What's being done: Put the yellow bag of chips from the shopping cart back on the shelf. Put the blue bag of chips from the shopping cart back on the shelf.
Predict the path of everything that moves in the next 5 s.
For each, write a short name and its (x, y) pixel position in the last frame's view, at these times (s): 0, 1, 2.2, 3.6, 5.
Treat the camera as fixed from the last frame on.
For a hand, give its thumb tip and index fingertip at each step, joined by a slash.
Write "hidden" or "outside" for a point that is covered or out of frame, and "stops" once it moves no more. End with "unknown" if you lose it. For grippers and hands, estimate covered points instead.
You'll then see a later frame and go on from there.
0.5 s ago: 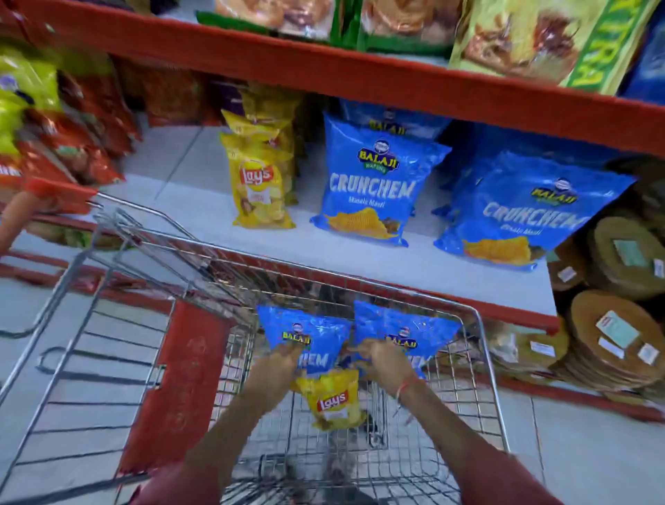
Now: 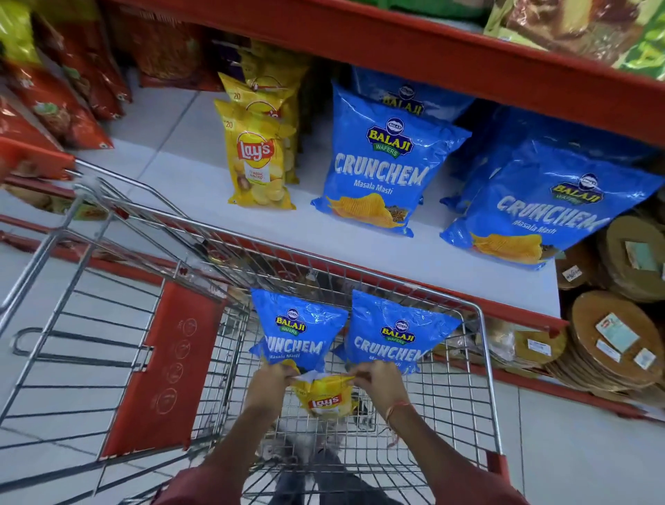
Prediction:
yellow Lay's chips bag: (326, 397) (275, 189) (282, 194) stops
blue Balaji Crunchem chips bag: (296, 333) (296, 333) (294, 336) (409, 216) (406, 223)
blue Balaji Crunchem chips bag: (395, 335) (395, 335) (395, 335) (395, 335) (392, 356)
left hand: (295, 374)/(297, 372) (225, 139)/(227, 136) (248, 301)/(272, 276) (362, 146)/(361, 142) (351, 327)/(358, 312)
right hand: (351, 380)/(349, 373) (331, 161)/(326, 156) (337, 315)/(345, 299) (532, 158)/(528, 152) (460, 345)/(450, 340)

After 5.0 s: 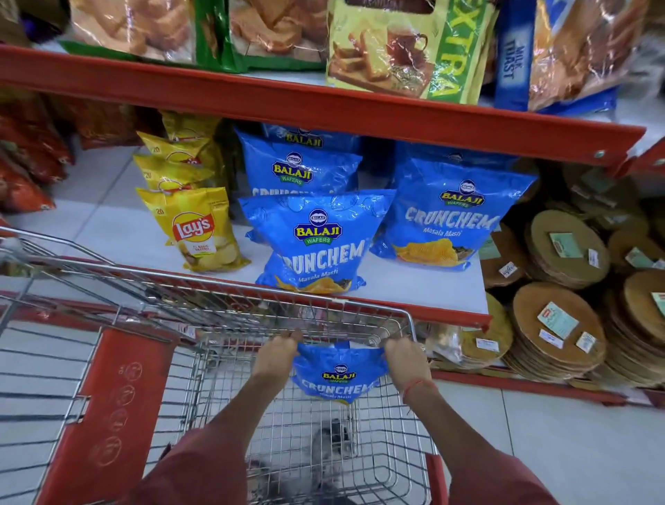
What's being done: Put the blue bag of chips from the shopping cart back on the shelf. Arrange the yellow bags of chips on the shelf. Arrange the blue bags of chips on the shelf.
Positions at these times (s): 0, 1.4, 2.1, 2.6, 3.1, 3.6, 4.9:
yellow Lay's chips bag: (197, 229) (197, 229) (197, 229) (188, 232) (162, 230) stops
blue Balaji Crunchem chips bag: (314, 243) (314, 243) (316, 248) (319, 246) (319, 246) (319, 246) (281, 247)
blue Balaji Crunchem chips bag: (339, 373) (471, 261) stops
left hand: (290, 349)/(297, 334) (429, 213)/(424, 207) (290, 194)/(290, 187) (148, 204)/(154, 184) (113, 185)/(126, 184) (152, 185)/(152, 166) (211, 197)/(206, 198)
right hand: (395, 352)/(388, 349) (564, 208)/(555, 204) (352, 182)/(347, 171) (218, 184)/(220, 179) (182, 197)/(186, 189) (203, 190)/(205, 167) (324, 193)/(319, 189)

